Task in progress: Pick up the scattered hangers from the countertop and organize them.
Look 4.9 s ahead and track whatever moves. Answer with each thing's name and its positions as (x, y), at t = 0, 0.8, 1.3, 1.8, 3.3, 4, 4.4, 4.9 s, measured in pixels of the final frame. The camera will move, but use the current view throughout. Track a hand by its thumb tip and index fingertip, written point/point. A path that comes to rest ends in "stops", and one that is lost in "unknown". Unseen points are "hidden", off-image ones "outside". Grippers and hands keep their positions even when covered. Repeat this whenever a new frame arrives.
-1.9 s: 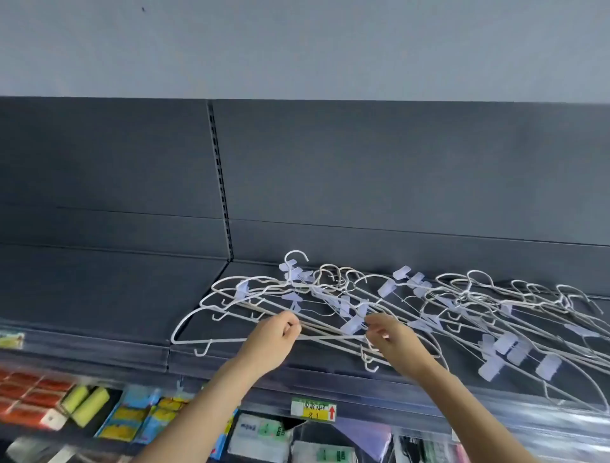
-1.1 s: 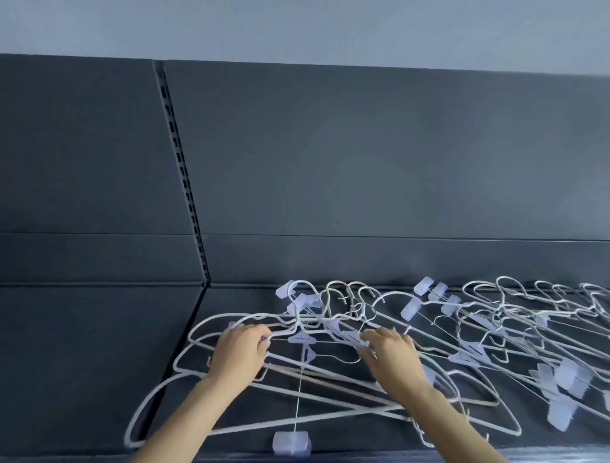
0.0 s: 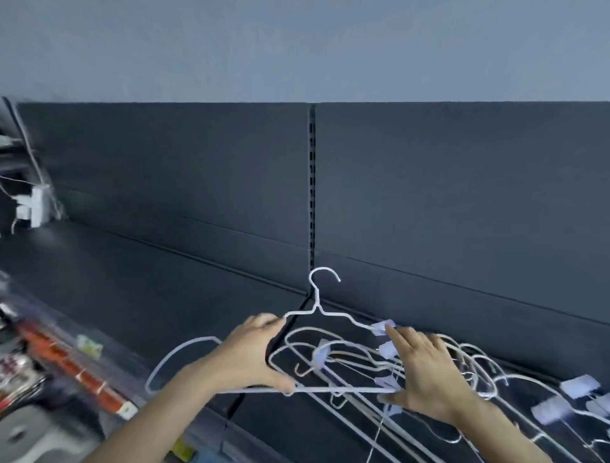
white wire hanger: (305, 353) (161, 314) (183, 303) stops
white wire hanger: (367, 391) hidden hidden (422, 422) (439, 413) (440, 400) (452, 399) (448, 367)
left hand: (298, 384)/(288, 309) (147, 329)/(129, 310) (194, 310)/(191, 296) (334, 340)/(340, 330) (382, 348)/(390, 332) (377, 335)/(379, 340) (382, 337)/(384, 341) (388, 358)/(377, 310)
right hand: (371, 390)/(380, 316) (258, 326)/(271, 290) (277, 329)/(289, 302) (405, 382)/(421, 364) (451, 425)/(480, 437) (474, 415)/(486, 432) (556, 427)/(575, 458) (545, 386)/(544, 392)

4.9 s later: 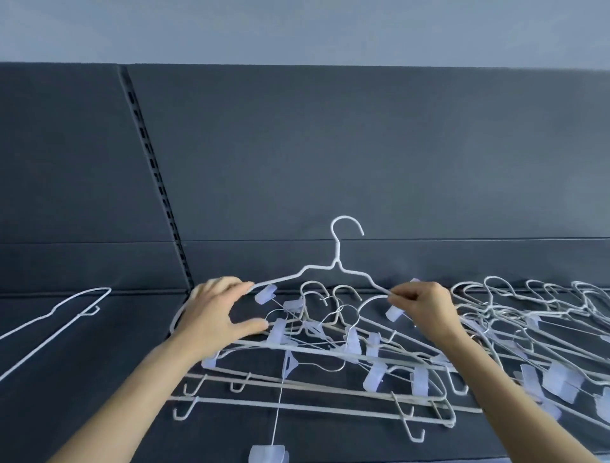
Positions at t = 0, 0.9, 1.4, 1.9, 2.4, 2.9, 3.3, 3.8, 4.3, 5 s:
white wire hanger: (329, 310) outside outside (8, 350) stops
bunch of clip hangers: (315, 329) (315, 329) (315, 329) (315, 329) (315, 329) (317, 330) (330, 321) (327, 321) (323, 329) (315, 316)
left hand: (271, 325)/(256, 283) outside outside (106, 361)/(103, 339) (263, 339)/(266, 328) (266, 325)/(269, 331) (250, 324)/(252, 320) (249, 321)/(254, 326) (248, 322)/(249, 316) (243, 323)/(249, 327)
right hand: (389, 297)/(389, 302) (107, 330)/(115, 313) (108, 342)/(116, 326) (198, 341)/(206, 319) (358, 347)/(361, 333) (353, 348)/(361, 356) (365, 330)/(367, 342) (349, 333)/(358, 340) (367, 345)/(368, 353) (342, 329)/(344, 341)

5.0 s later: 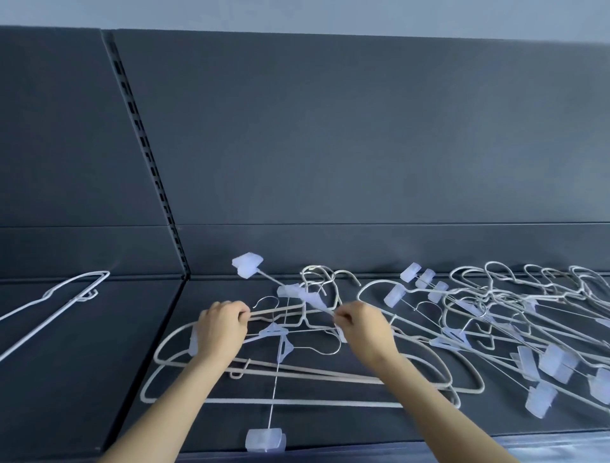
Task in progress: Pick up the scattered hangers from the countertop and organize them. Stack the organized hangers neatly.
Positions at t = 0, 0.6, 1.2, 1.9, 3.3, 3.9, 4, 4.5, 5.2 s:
beige wire hanger: (300, 344) (264, 338) (220, 315) (3, 358) outside outside outside outside hidden
bunch of clip hangers: (315, 301) (372, 269) (327, 312) stops
left hand: (241, 308)/(248, 313) (200, 303)/(206, 303) (139, 294)/(146, 288) outside outside outside outside outside (245, 356)/(253, 340)
right hand: (343, 314)/(344, 326) (398, 293)/(393, 299) (359, 293)/(354, 299) (151, 353)/(173, 265) outside outside outside (49, 305)/(74, 277) (361, 387)/(373, 355)

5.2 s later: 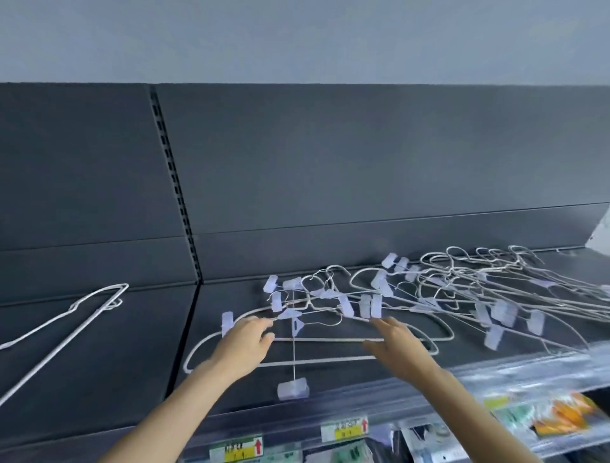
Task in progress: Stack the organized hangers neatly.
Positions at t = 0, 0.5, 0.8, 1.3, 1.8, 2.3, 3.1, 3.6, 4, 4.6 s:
white wire hanger: (310, 336) (310, 336) (310, 338) (311, 324) (309, 327) (310, 332) (291, 322) (270, 327) (281, 323) (287, 305)
thin metal clip hanger: (290, 314) (290, 314) (290, 314) (289, 293) (306, 283) (344, 292) (351, 287) (361, 266) (341, 300) (341, 300)
bunch of clip hangers: (327, 294) (327, 294) (327, 294) (328, 279) (343, 261) (375, 260) (386, 267) (401, 257) (378, 286) hidden
left hand: (269, 327)/(272, 317) (260, 321)/(258, 309) (267, 312)/(264, 300) (265, 297)/(258, 307) (265, 293)/(265, 296) (268, 306)/(269, 305) (249, 295)/(255, 299) (225, 298)/(233, 301) (235, 294)/(244, 294) (240, 280)/(248, 285)
right hand: (362, 337)/(368, 317) (373, 327)/(373, 320) (347, 303)/(346, 284) (340, 292)/(356, 292) (361, 269)/(373, 272) (391, 275)/(405, 277) (402, 280)/(417, 280) (411, 271)/(428, 277) (396, 295)/(405, 299) (363, 279)/(364, 285)

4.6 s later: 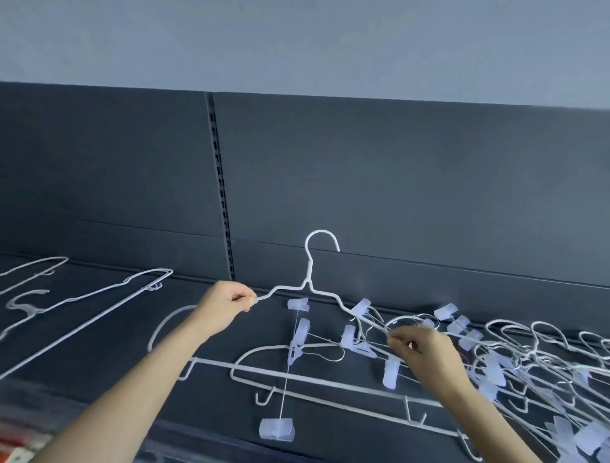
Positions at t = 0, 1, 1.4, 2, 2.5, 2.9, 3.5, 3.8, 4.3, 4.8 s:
white wire hanger: (305, 334) (74, 331) (88, 334) (97, 303) stops
beige wire hanger: (357, 377) (357, 377) (357, 377) (357, 377) (357, 377) (357, 377) (357, 377) (357, 377) (346, 375) (323, 393)
thin metal clip hanger: (294, 353) (294, 353) (294, 353) (294, 353) (294, 353) (294, 353) (278, 313) (293, 311) (275, 317) (275, 317)
thin metal clip hanger: (363, 349) (363, 349) (363, 349) (363, 349) (363, 349) (363, 349) (358, 328) (376, 327) (374, 320) (379, 321)
left hand: (251, 298)/(257, 307) outside (24, 338)/outside (163, 319)/(166, 303) (276, 354)/(276, 340) (297, 362)/(283, 341) (272, 316)/(279, 314) (287, 313)/(296, 305) (326, 337)/(331, 336) (296, 360)/(301, 356)
right hand: (388, 337)/(388, 345) (122, 304)/(142, 290) (152, 311)/(166, 302) (265, 339)/(276, 338) (400, 396)/(406, 396) (397, 376)/(403, 354) (379, 361)/(383, 345) (400, 345)/(403, 328) (396, 338)/(401, 319) (395, 341)/(406, 319)

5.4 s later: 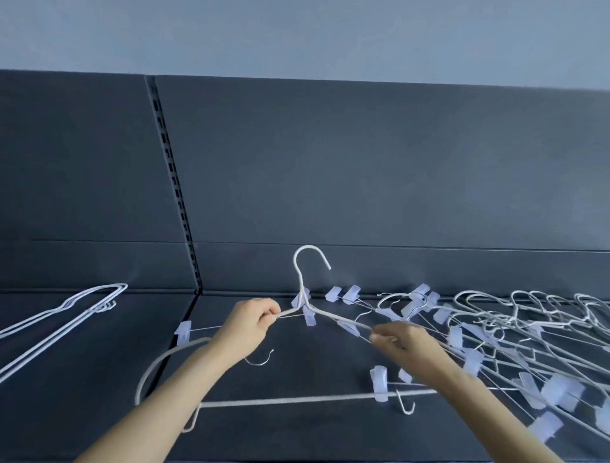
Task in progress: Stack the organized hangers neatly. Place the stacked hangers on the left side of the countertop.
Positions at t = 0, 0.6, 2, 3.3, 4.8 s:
beige wire hanger: (305, 355) (161, 375) outside hidden hidden
white wire hanger: (518, 353) (518, 353) (518, 353) (518, 353) (490, 347)
left hand: (269, 313)/(279, 318) (152, 416)/(137, 319) outside (364, 377)/(365, 354) (427, 345)/(426, 349)
right hand: (365, 334)/(374, 337) (267, 386)/(258, 303) (31, 342)/(38, 318) (440, 409)/(444, 376) (559, 344)/(548, 346)

